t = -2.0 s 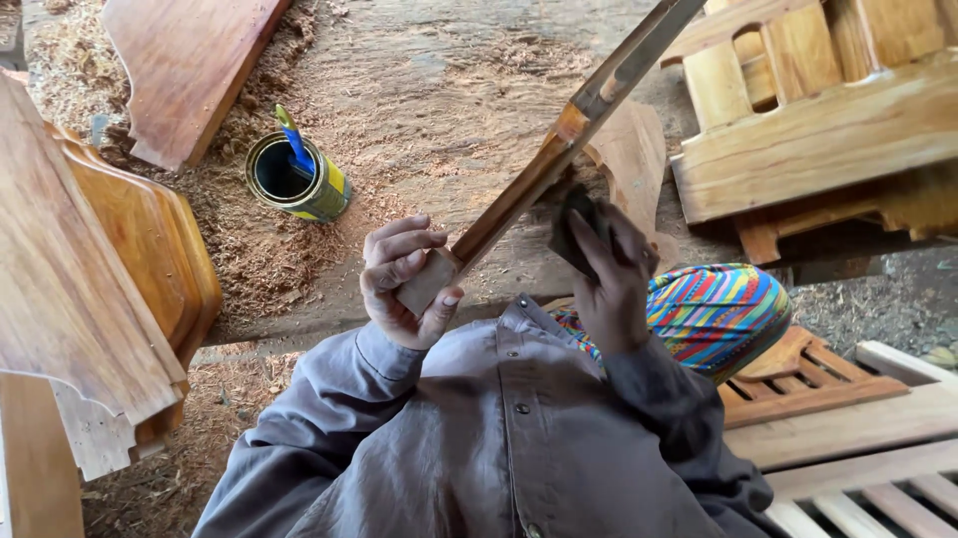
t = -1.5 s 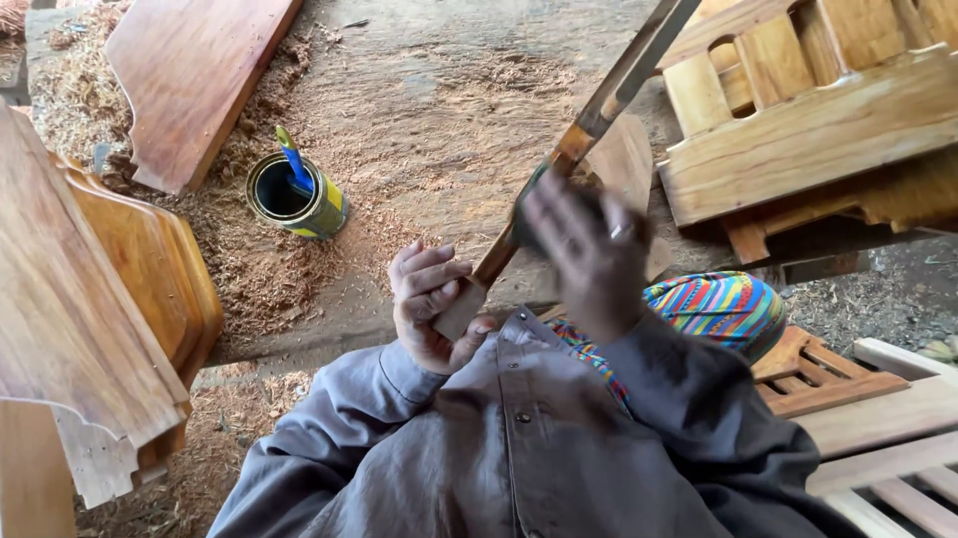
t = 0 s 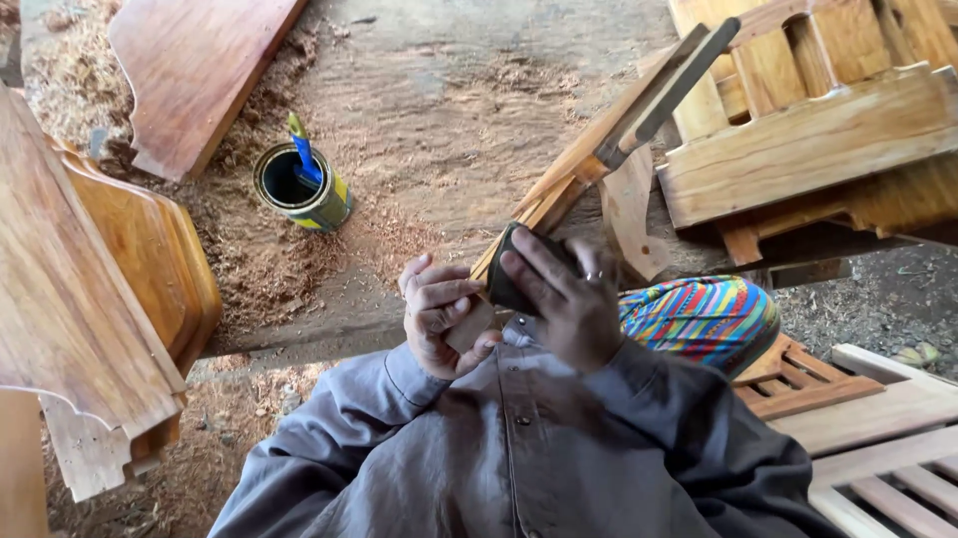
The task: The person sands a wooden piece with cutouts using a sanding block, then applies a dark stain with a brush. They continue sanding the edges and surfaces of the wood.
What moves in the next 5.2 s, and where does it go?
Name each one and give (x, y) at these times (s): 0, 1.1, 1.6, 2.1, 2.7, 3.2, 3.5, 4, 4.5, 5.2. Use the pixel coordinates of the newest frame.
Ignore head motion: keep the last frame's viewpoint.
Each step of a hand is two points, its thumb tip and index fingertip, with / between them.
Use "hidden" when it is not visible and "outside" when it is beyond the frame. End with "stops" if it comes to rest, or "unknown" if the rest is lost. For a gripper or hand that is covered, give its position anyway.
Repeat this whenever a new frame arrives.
slotted wooden furniture panel: (584, 167) (546, 176) (540, 183) (536, 182) (528, 177) (499, 177) (506, 173) (502, 172) (513, 172) (509, 166)
grey-blue sanding block: (521, 269) (503, 257) (522, 227) (542, 237) (553, 213) (478, 251) (478, 251) (502, 224) (506, 227) (500, 234)
left hand: (499, 341)/(468, 304) (451, 278)/(450, 286) (446, 273)/(442, 282) (446, 270)/(443, 280) (430, 255)/(428, 268) (382, 206)/(371, 225) (390, 211)/(380, 228) (393, 210)/(384, 229) (403, 226)/(393, 237) (396, 218)/(383, 229)
right hand: (543, 283)/(499, 252) (489, 279)/(478, 270) (496, 256)/(504, 245) (544, 264)/(532, 243) (557, 234)/(542, 208) (484, 268)/(473, 259) (480, 264)/(478, 265) (497, 245)/(500, 237) (497, 243)/(499, 237) (499, 251)/(487, 242)

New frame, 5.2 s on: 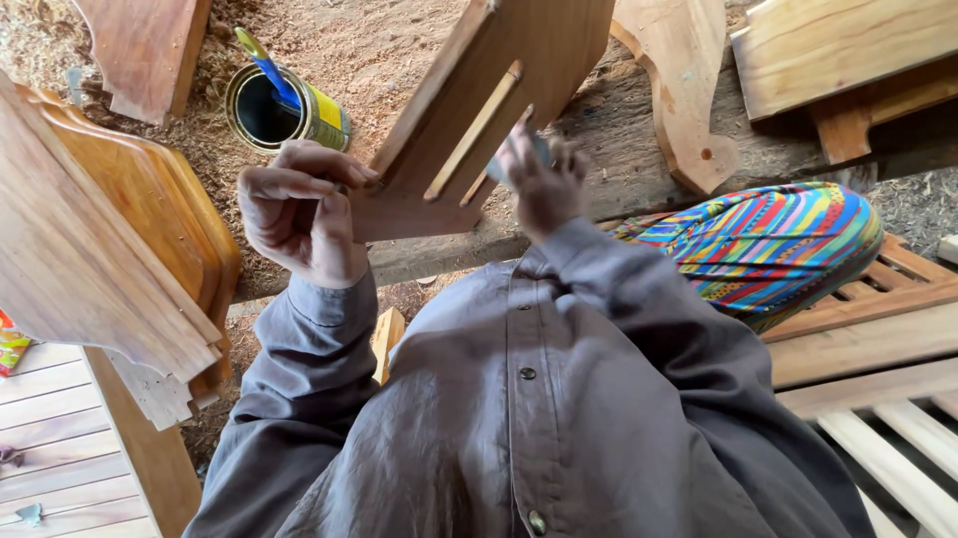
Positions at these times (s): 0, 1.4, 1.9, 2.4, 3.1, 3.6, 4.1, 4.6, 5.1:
slotted wooden furniture panel: (491, 93) (527, 62) (473, 42) (556, 30) (544, 83) (573, 93) (582, 70) (649, 18) outside
grey-blue sanding block: (516, 157) hidden hidden (821, 157) (772, 144) (815, 112) outside (714, 56) (641, 51)
left hand: (341, 190)/(331, 201) (485, 333)/(490, 317) (598, 278)/(614, 252) (783, 281)/(795, 186) (449, 79)/(418, 37) (391, 25)/outside (408, 138)/(304, 80) (526, 117)/(446, 88) (520, 110)/(445, 76)
right hand: (517, 178)/(501, 169) outside outside outside (709, 198)/(786, 146) (760, 174)/(858, 103) outside (708, 70)/(718, 48) (627, 70)/(625, 68)

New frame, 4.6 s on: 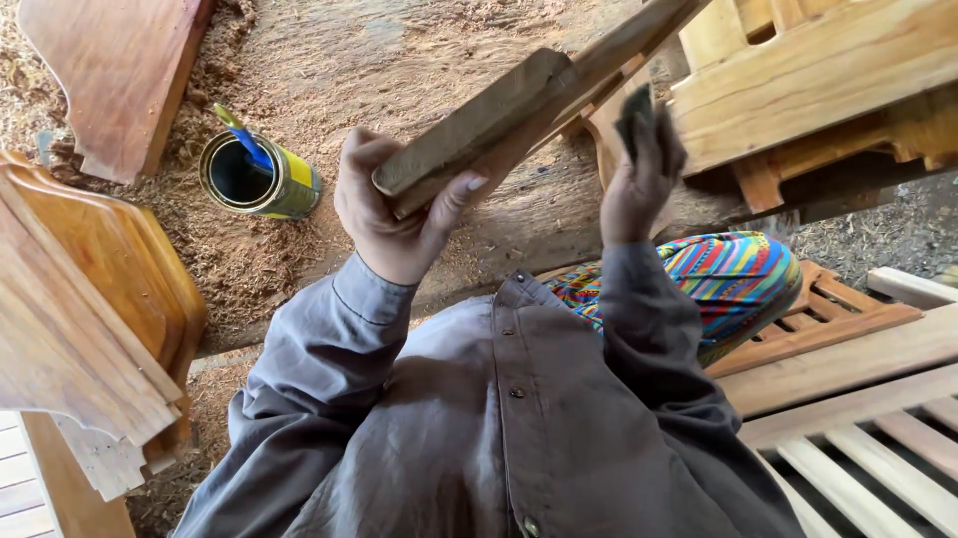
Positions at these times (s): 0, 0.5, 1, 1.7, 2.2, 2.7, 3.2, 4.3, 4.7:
slotted wooden furniture panel: (569, 102) (546, 86) (541, 93) (531, 111) (548, 103) (547, 109) (545, 112) (507, 124) (489, 104)
grey-blue sanding block: (638, 123) (578, 116) (580, 125) (533, 162) (562, 138) (542, 153) (547, 150) (578, 186) (528, 231)
left hand: (474, 178)/(404, 156) (469, 173)/(402, 146) (465, 173)/(395, 136) (424, 123)/(411, 121) (437, 140)/(422, 140) (436, 144)/(421, 147) (432, 140)/(418, 140) (414, 137)/(404, 133) (441, 145)/(425, 135)
right hand: (635, 134)/(640, 116) (569, 132)/(568, 130) (587, 136)/(572, 102) (540, 182)/(523, 151) (566, 168)/(556, 131) (566, 175)/(550, 158) (563, 180)/(543, 139) (575, 191)/(580, 167) (480, 267)/(495, 268)

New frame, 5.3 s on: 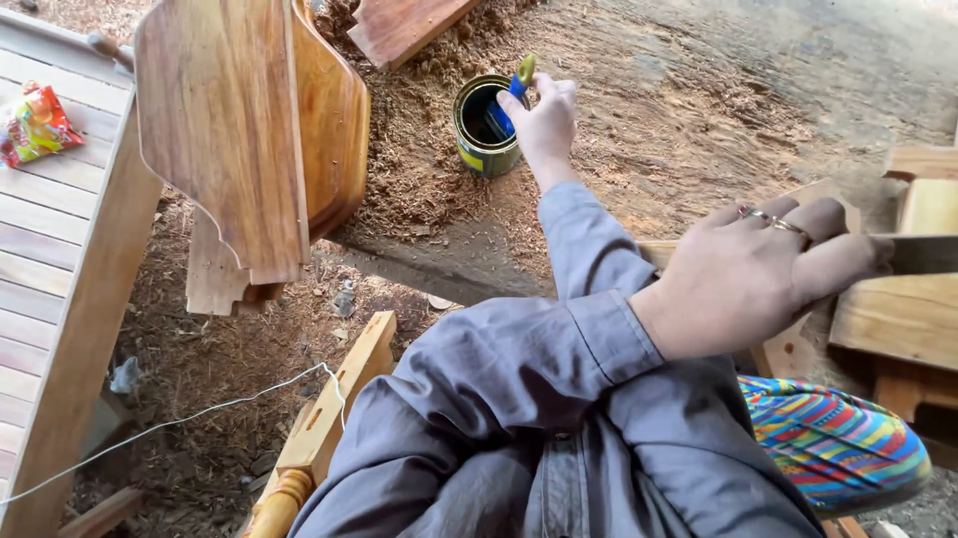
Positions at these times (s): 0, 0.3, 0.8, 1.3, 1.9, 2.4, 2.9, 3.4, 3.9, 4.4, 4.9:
slotted wooden furniture panel: (906, 254) (905, 246) (903, 257) (897, 259) (903, 259) (908, 258) (905, 254) (910, 254) (914, 239) outside outside
paintbrush with blue and yellow handle: (512, 99) (514, 104) (522, 109) (531, 121) (524, 111) (515, 94) (522, 94) (543, 82) (515, 130) (515, 260) (824, 371)
left hand: (834, 265)/(869, 240) (828, 253)/(857, 235) (839, 265)/(865, 238) (836, 267)/(868, 235) (832, 261)/(871, 236) (833, 259)/(892, 238) (842, 254)/(890, 236) (845, 254)/(895, 237) (826, 248)/(839, 229) (858, 214)/(853, 187) (856, 228)/(852, 202)
right hand: (499, 98)/(526, 84) (519, 93)/(527, 95) (550, 100)/(555, 95) (570, 123)/(572, 121) (543, 112)/(544, 108) (520, 110)/(520, 107) (533, 106)/(536, 101) (557, 100)/(563, 97) (565, 154)/(554, 157) (562, 310)/(572, 307) (846, 430)/(863, 448)

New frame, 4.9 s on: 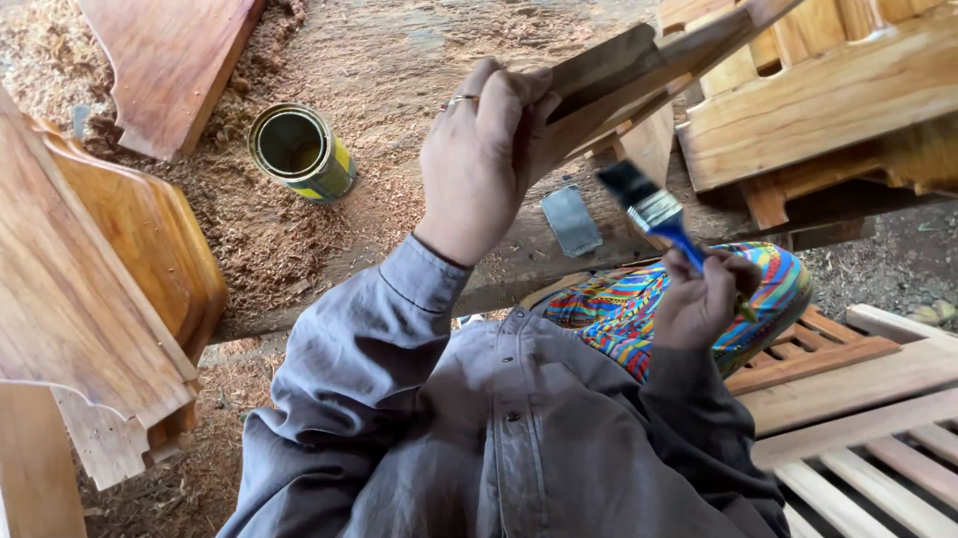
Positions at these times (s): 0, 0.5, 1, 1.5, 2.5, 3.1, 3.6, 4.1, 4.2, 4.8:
paintbrush with blue and yellow handle: (668, 224) (669, 183) (675, 175) (676, 171) (688, 165) (674, 164) (675, 166) (638, 194) (641, 190) (640, 178)
left hand: (551, 103)/(535, 83) (545, 101)/(532, 86) (542, 101)/(531, 88) (542, 103)/(531, 85) (544, 106)/(533, 90) (546, 118)/(536, 102) (552, 123)/(542, 107) (546, 114)/(536, 98) (544, 111)/(532, 92) (534, 105)/(526, 84)
right hand: (706, 262)/(723, 270) (700, 220)/(715, 230) (703, 205)/(721, 215) (707, 200)/(725, 208) (677, 184)/(706, 198) (639, 184)/(667, 183) (641, 184)/(669, 185) (621, 223)/(648, 226) (633, 218)/(656, 225) (633, 210)/(658, 218)

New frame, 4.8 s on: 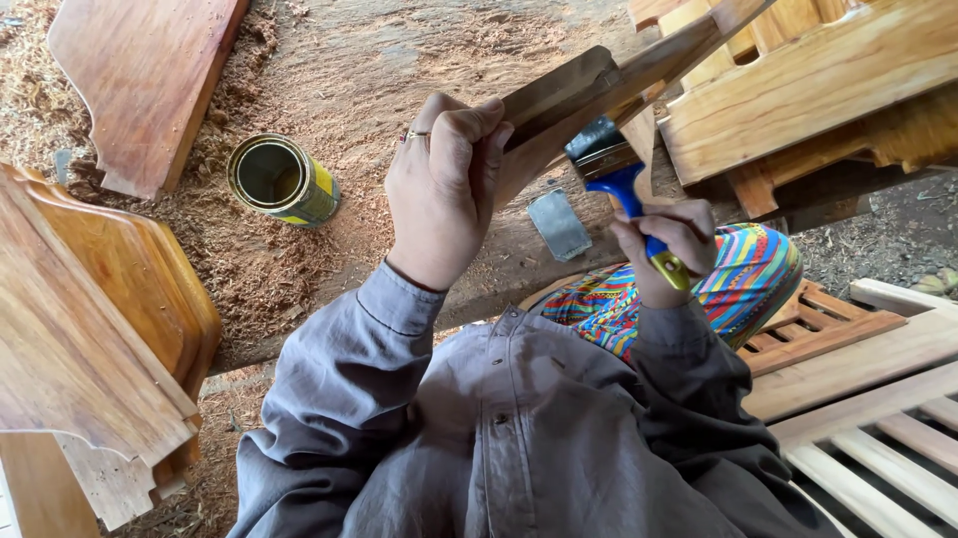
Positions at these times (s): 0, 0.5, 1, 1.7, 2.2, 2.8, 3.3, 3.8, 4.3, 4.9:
slotted wooden furniture panel: (599, 102) (597, 97) (597, 93) (595, 91) (596, 87) (555, 69) (557, 75) (574, 72) (588, 88) (629, 107)
paintbrush with blue and yellow handle: (620, 185) (650, 174) (647, 170) (690, 145) (708, 164) (468, 283) (249, 225) (267, 168) (317, 187) (317, 187)
left hand: (500, 129)/(490, 109) (498, 123)/(485, 106) (494, 120)/(484, 105) (494, 119)/(481, 101) (493, 111)/(480, 97) (484, 62)/(458, 62) (478, 126)/(489, 52) (496, 129)/(459, 85) (509, 114)/(476, 67) (529, 157)/(503, 111)
right hand: (616, 218)/(641, 224) (658, 196)/(679, 213) (663, 192)/(678, 206) (716, 165)/(719, 173) (718, 185)/(743, 190) (531, 307)/(533, 287) (318, 287)/(314, 258) (382, 238)/(387, 229) (574, 216)/(602, 203) (559, 225)/(592, 213)

